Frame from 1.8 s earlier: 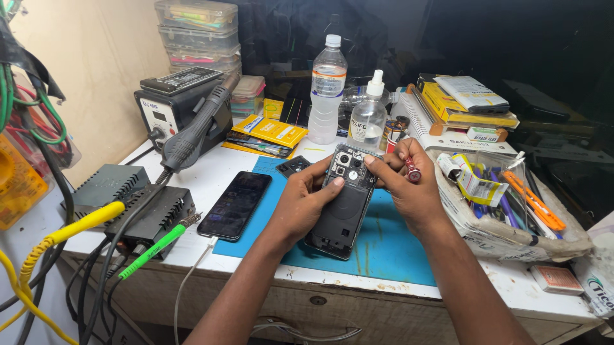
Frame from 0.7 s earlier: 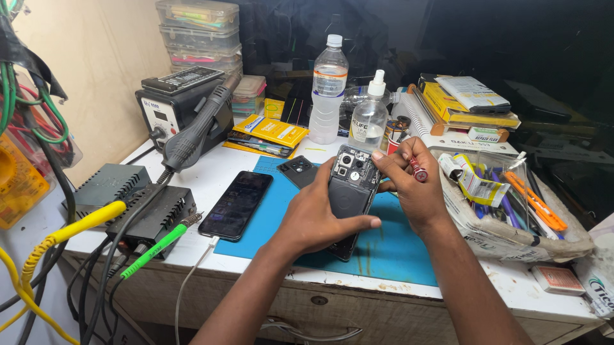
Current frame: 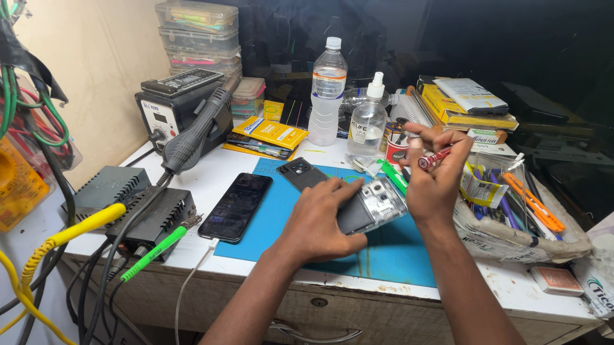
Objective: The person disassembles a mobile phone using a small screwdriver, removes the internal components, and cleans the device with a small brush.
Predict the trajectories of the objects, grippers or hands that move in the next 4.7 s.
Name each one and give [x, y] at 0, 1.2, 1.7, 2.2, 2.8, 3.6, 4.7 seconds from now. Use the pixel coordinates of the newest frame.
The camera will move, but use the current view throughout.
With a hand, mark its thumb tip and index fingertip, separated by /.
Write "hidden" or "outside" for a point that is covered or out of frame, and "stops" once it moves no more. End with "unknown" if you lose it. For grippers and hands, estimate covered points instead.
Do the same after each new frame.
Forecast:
opened phone with exposed internals: [363, 208] [352, 219] [324, 186] [309, 180] [304, 175] [312, 177] [308, 173]
small red screwdriver: [436, 158] [350, 201] stops
green and white toothbrush: [365, 169] [365, 169] [377, 164] [353, 156] [358, 152] [357, 141] [385, 137]
left hand: [358, 240]/[358, 180] [352, 245]/[346, 193] [339, 205]/[311, 160] [336, 194]/[289, 157] [330, 189]/[284, 160] [339, 191]/[290, 164] [340, 184]/[291, 164]
right hand: [413, 139]/[429, 140] [392, 180]/[389, 174] [388, 176]/[390, 167] [372, 172]/[367, 159] [379, 168]/[378, 154] [373, 162]/[373, 148] [400, 151]/[405, 137]

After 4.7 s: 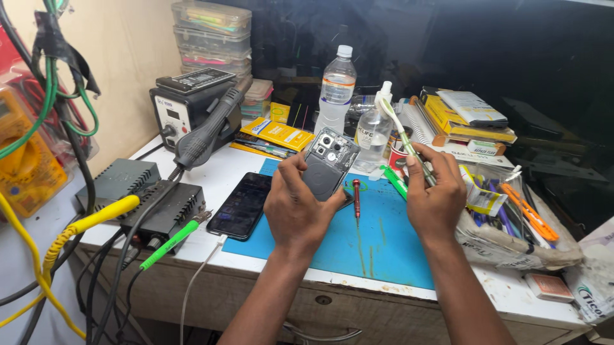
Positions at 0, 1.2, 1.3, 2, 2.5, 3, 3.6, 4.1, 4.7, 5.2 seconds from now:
opened phone with exposed internals: [320, 174] [322, 179] [334, 186] [340, 185] [341, 179] [340, 180] [335, 182] [326, 176] [336, 179] [352, 183]
green and white toothbrush: [407, 143] [370, 167] [373, 168] [383, 165] [385, 162] [378, 166] [380, 165] [378, 165] [364, 131] [432, 122]
left hand: [350, 187]/[305, 164] [350, 192]/[310, 165] [353, 195]/[315, 165] [356, 193]/[318, 165] [358, 195]/[324, 160] [359, 194]/[319, 169] [355, 193]/[317, 163] [353, 188]/[309, 164] [358, 196]/[316, 168] [366, 200]/[336, 171]
right hand: [409, 158]/[414, 145] [386, 178]/[382, 165] [386, 178]/[382, 165] [395, 175]/[393, 164] [397, 173]/[397, 161] [394, 177]/[390, 166] [395, 178]/[392, 166] [394, 176]/[390, 164] [383, 148]/[379, 137] [438, 131]/[390, 143]

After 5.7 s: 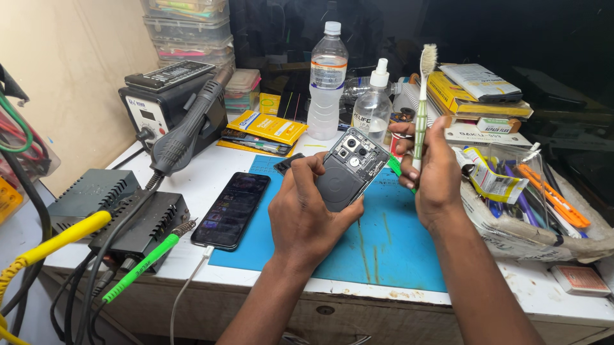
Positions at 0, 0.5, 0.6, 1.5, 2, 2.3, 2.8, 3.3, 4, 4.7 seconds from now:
opened phone with exposed internals: [342, 179] [327, 176] [327, 173] [325, 176] [302, 170] [306, 172] [309, 174] [294, 199] [340, 252] [341, 249]
small red screwdriver: [358, 200] [358, 200] [358, 200] [358, 200] [358, 200] [358, 200] [358, 200] [364, 200] [400, 169] [394, 202]
green and white toothbrush: [422, 107] [380, 146] [377, 147] [378, 149] [378, 155] [374, 165] [363, 165] stops
left hand: [361, 199]/[320, 169] [355, 190]/[307, 164] [355, 189]/[307, 165] [353, 192]/[304, 165] [334, 178]/[281, 164] [337, 182]/[283, 163] [337, 183]/[268, 153] [294, 178]/[292, 178] [365, 253]/[324, 238] [347, 263]/[348, 272]
right hand: [441, 119]/[393, 129] [394, 150]/[396, 146] [399, 148]/[400, 145] [402, 145]/[403, 144] [391, 163]/[389, 153] [387, 174]/[382, 165] [352, 183]/[364, 168] [357, 190]/[366, 168] [382, 170]/[386, 165] [382, 207]/[393, 201]

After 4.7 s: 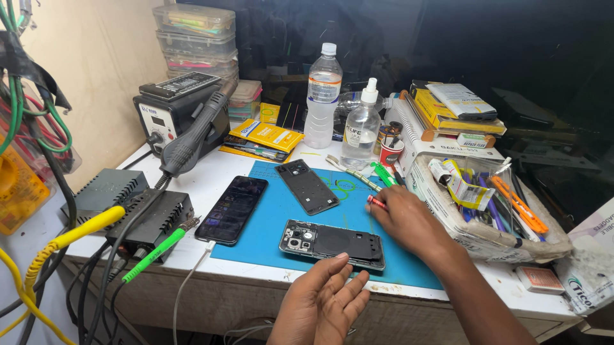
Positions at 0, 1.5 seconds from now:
small red screwdriver: [380, 204] [337, 184]
left hand: [336, 256]/[338, 268] [330, 260]/[300, 190]
right hand: [370, 209]/[380, 205] [329, 193]/[334, 187]

